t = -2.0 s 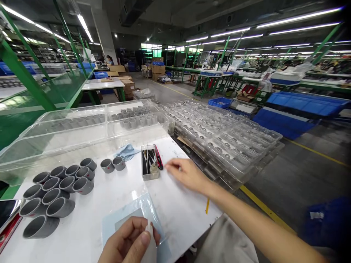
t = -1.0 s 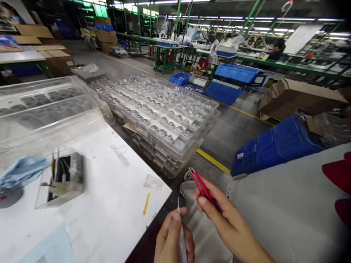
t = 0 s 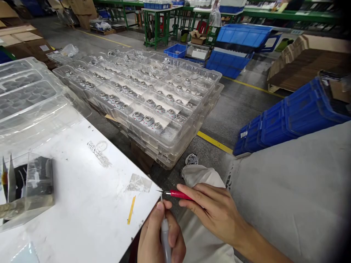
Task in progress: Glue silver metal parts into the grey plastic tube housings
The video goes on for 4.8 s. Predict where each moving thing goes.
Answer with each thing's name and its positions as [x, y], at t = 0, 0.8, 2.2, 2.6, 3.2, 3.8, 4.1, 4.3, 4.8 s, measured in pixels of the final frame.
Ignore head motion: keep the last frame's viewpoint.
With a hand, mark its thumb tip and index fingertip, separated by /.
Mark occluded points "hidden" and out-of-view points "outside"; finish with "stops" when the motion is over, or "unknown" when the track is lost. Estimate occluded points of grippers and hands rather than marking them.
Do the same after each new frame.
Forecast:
white plastic glue bottle: [166, 237] [153, 251] hidden hidden hidden hidden hidden hidden hidden
red utility knife: [180, 194] [181, 198] [39, 161] stops
left hand: [162, 201]/[174, 207] [160, 211]/[168, 213] unknown

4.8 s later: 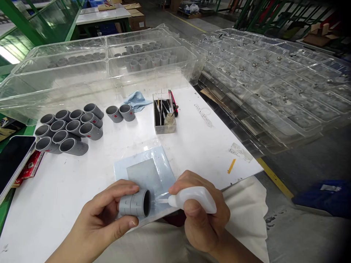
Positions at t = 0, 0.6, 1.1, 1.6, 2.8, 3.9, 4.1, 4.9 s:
white plastic glue bottle: [193, 199] [193, 199] [195, 198] [193, 195] [200, 194] [190, 189] stops
grey plastic tube housing: [135, 204] [136, 203] [136, 203] [136, 203] [132, 196] [137, 198] stops
left hand: [134, 214]/[136, 190] [133, 215]/[135, 191] [135, 214]/[137, 190] [136, 214]/[136, 191] [133, 201]/[128, 194] [137, 205]/[135, 188] stops
right hand: [178, 203]/[171, 196] [183, 205]/[172, 198] [185, 201]/[174, 194] [184, 197]/[172, 193] [193, 197]/[180, 185] [180, 193]/[170, 183] [181, 193]/[171, 184] [180, 191]/[170, 188]

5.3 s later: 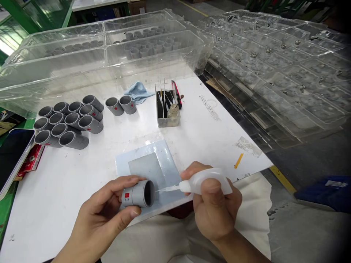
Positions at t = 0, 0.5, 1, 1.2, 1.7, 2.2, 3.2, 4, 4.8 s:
white plastic glue bottle: [206, 181] [197, 178] [195, 177] [194, 177] [199, 177] [197, 173] [193, 177] [192, 182] [190, 181]
left hand: [139, 202]/[136, 182] [137, 205]/[135, 189] [137, 204]/[135, 190] [137, 204]/[135, 190] [139, 205]/[134, 191] [136, 201]/[136, 202] [133, 204]/[125, 228] [134, 207]/[131, 237] [134, 206]/[130, 238]
right hand: [202, 181]/[184, 181] [189, 178]/[177, 178] [186, 176]/[175, 180] [185, 176]/[173, 182] [194, 173]/[179, 182] [192, 170]/[177, 175] [188, 173]/[175, 184] [179, 182]/[171, 189] [178, 179]/[170, 189]

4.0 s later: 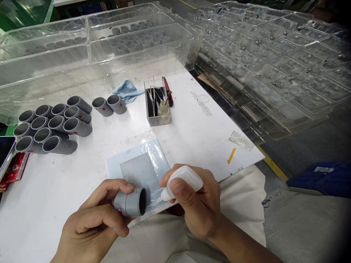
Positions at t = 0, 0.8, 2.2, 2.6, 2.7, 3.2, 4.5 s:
white plastic glue bottle: [183, 181] [181, 181] [191, 106] [183, 103] stops
grey plastic tube housing: [131, 202] [131, 202] hidden hidden hidden [123, 192] [125, 197]
right hand: [169, 183]/[161, 191] [167, 180]/[161, 190] [191, 105]/[191, 97] [235, 101]/[230, 94] [279, 85]/[266, 85] unknown

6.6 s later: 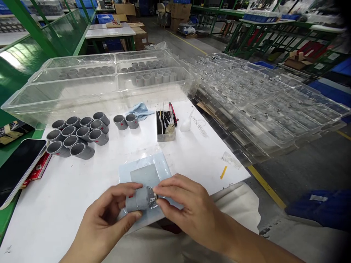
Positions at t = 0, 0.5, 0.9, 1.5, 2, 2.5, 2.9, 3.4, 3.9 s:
grey plastic tube housing: [138, 199] [138, 190] [136, 194] [139, 189] [139, 191] [139, 197] [142, 203] stops
silver metal part: [151, 197] [141, 189] [140, 191] [141, 189] [140, 191] [143, 194] [146, 200] hidden hidden
thin metal pick tool: [175, 122] [175, 122] [173, 119] [150, 186] [146, 183] [182, 114] [203, 135] [154, 202] [150, 200]
left hand: [138, 208]/[131, 198] [143, 195]/[140, 177] [144, 199]/[144, 178] [146, 200]/[144, 172] [145, 202]/[145, 173] [146, 207]/[149, 183] [147, 211]/[152, 186] stops
right hand: [160, 199]/[151, 192] [166, 171]/[159, 167] [172, 118]/[172, 124] [154, 183]/[146, 183] [149, 187]/[141, 184] [182, 112]/[183, 120] [197, 142]/[189, 134] [157, 202]/[149, 202] [158, 202]/[151, 205]

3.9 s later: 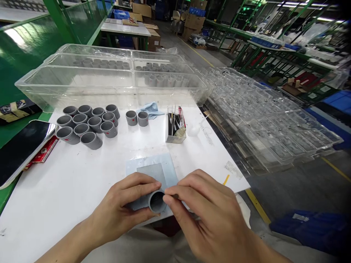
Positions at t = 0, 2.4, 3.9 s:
white plastic glue bottle: [192, 130] [209, 178] [218, 183]
left hand: [155, 208]/[165, 185] [195, 175]/[193, 172] [223, 163]/[208, 171]
right hand: [177, 200]/[170, 202] [205, 189]/[212, 195] [210, 184]/[208, 171]

